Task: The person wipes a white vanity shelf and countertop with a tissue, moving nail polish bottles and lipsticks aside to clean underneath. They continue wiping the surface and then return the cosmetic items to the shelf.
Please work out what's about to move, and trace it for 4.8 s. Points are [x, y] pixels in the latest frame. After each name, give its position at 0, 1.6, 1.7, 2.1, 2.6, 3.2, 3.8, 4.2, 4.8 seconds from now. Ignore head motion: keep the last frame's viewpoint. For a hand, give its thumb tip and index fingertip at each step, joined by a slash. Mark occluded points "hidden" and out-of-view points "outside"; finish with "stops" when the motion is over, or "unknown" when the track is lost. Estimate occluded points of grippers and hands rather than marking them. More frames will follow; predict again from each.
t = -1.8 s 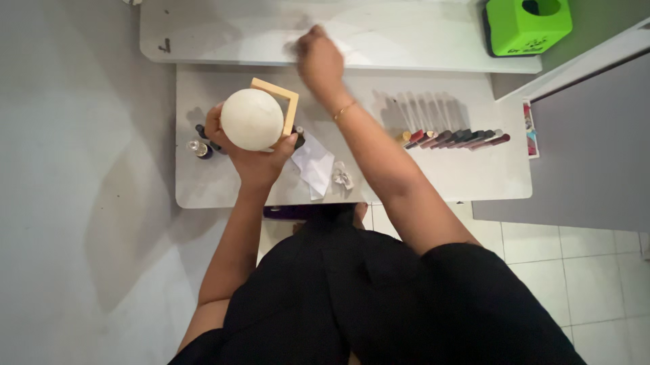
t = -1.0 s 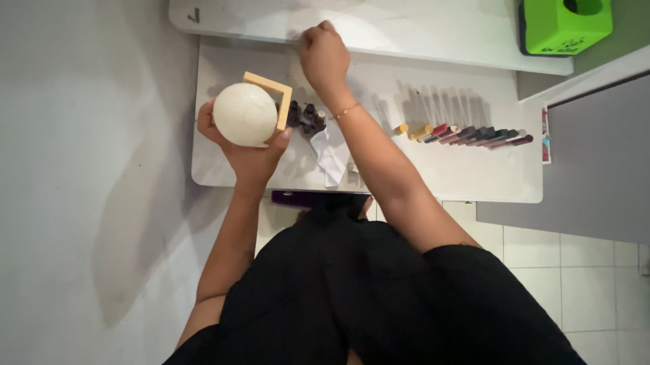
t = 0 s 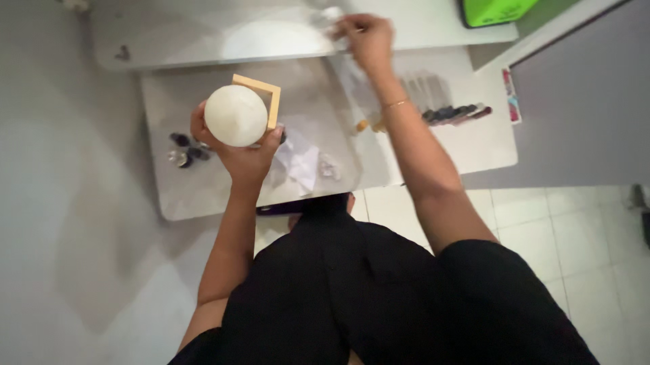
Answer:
small crumpled tissue wad: [331, 22] [427, 33] [425, 34] [426, 7] outside [329, 4] hidden hidden hidden
right hand: [347, 24]/[346, 22] [429, 27]/[431, 20] [428, 26]/[429, 19] [431, 23]/[430, 18] outside [351, 9]/[348, 6] [399, 4]/[394, 5] [425, 14]/[435, 16] outside

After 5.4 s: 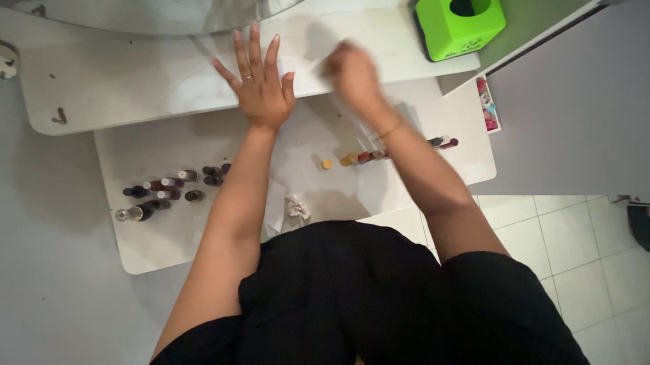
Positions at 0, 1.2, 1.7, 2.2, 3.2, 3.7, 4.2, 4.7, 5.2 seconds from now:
small crumpled tissue wad: [325, 69] hidden [305, 62] [316, 50] hidden hidden hidden hidden hidden
left hand: [289, 69]/[274, 36] [282, 76]/[273, 46] [206, 112]/[165, 91] [151, 96]/[95, 76] [143, 63]/[94, 27] [148, 69]/[99, 33] [123, 62]/[97, 27] [126, 64]/[104, 28] [129, 64]/[97, 30]
right hand: [340, 66]/[334, 68] [294, 55]/[294, 54] [313, 64]/[307, 62] [323, 50]/[323, 50] [179, 98]/[178, 98] [319, 17]/[324, 17] [271, 18]/[276, 14] [256, 17]/[260, 15] [151, 56]/[150, 50]

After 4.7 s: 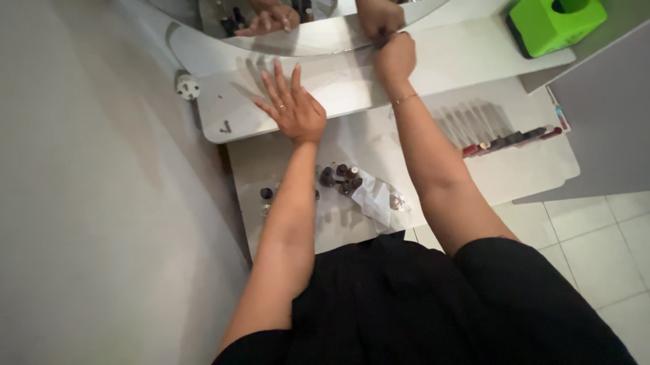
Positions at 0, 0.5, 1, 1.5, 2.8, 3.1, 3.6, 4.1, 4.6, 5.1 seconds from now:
small crumpled tissue wad: hidden hidden [351, 70] [387, 59] hidden hidden hidden [406, 56] [364, 110] [392, 96]
left hand: [302, 90]/[294, 63] [305, 89]/[290, 65] [305, 87]/[294, 65] [305, 85]/[291, 64] [311, 84]/[299, 64] [323, 80]/[306, 62] [329, 89]/[305, 73] [325, 89]/[309, 75] [346, 87]/[320, 75] [349, 86]/[330, 72]
right hand: [385, 42]/[387, 40] [310, 84]/[309, 80] [358, 73]/[350, 70] [386, 62]/[387, 61] [361, 53]/[359, 51] [336, 93]/[336, 93] [433, 64]/[425, 64] [420, 66]/[415, 65] [377, 98]/[374, 99] [408, 84]/[400, 85]

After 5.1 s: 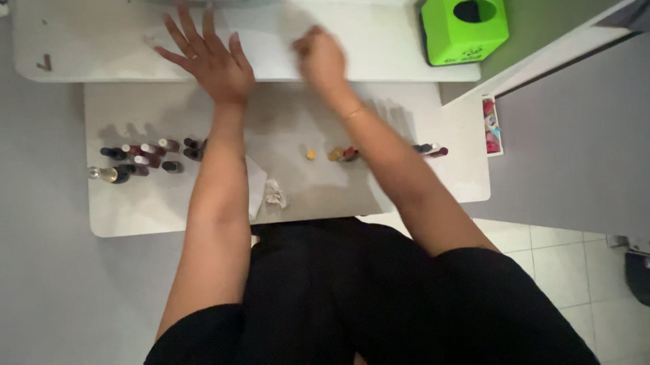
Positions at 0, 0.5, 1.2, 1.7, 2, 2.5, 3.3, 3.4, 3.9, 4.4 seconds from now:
small crumpled tissue wad: [286, 60] [320, 53] [250, 61] [189, 69] [253, 72] [148, 72] [182, 76] [155, 78] [152, 52] [190, 48]
left hand: [231, 31]/[206, 5] [222, 39]/[181, 16] [164, 53]/[128, 36] [165, 86]/[120, 71] [128, 86]/[113, 78] [111, 99]/[100, 92] [121, 102]/[123, 98] [123, 100]/[135, 99] [107, 101]/[109, 99] [143, 89]/[163, 84]
right hand: [308, 51]/[300, 51] [330, 58]/[326, 56] [258, 68]/[259, 64] [203, 76]/[205, 71] [261, 79]/[258, 75] [153, 70]/[151, 67] [192, 83]/[187, 80] [165, 84]/[159, 81] [173, 68]/[168, 63] [196, 56]/[190, 53]

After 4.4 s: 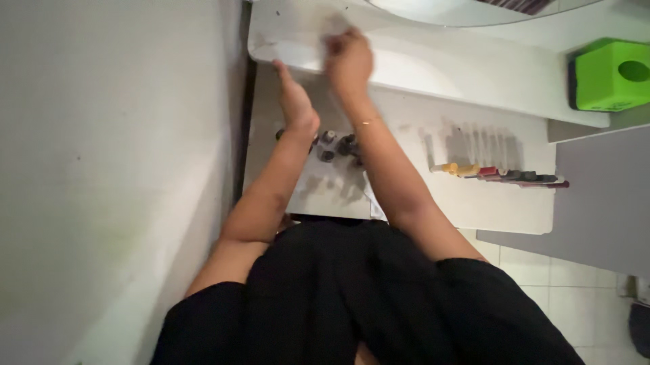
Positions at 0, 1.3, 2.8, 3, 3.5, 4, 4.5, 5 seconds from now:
small crumpled tissue wad: [331, 39] hidden [362, 16] [374, 23] [344, 48] [436, 131] [395, 173] [393, 170]
large white tissue sheet: [375, 205] [375, 205] [375, 205] [375, 205] [375, 205] [375, 205] [395, 197] [399, 184]
left hand: [278, 65]/[283, 65] [293, 66]/[274, 71] [333, 80]/[280, 60] [331, 80]/[280, 60] [351, 101]/[312, 75] [378, 189]/[362, 164] [363, 184]/[338, 169] [361, 167]/[346, 167]
right hand: [334, 46]/[329, 43] [300, 35]/[296, 23] [357, 34]/[354, 27] [377, 37]/[378, 27] [351, 60]/[350, 52] [448, 143]/[441, 129] [408, 184]/[405, 177] [395, 187]/[405, 172]

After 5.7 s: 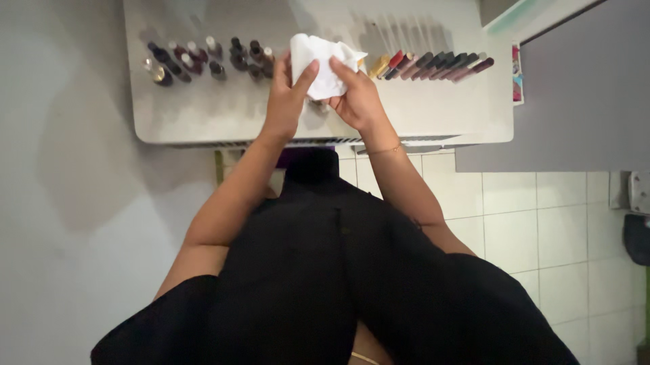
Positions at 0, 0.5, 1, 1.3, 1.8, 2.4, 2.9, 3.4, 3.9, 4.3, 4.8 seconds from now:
large white tissue sheet: [325, 65] [307, 24] outside outside outside outside outside outside outside outside outside
left hand: [316, 70]/[306, 54] [302, 26]/[312, 27] outside outside outside outside outside outside outside outside outside
right hand: [337, 61]/[325, 55] [304, 51]/[320, 20] outside outside outside outside outside outside outside outside outside

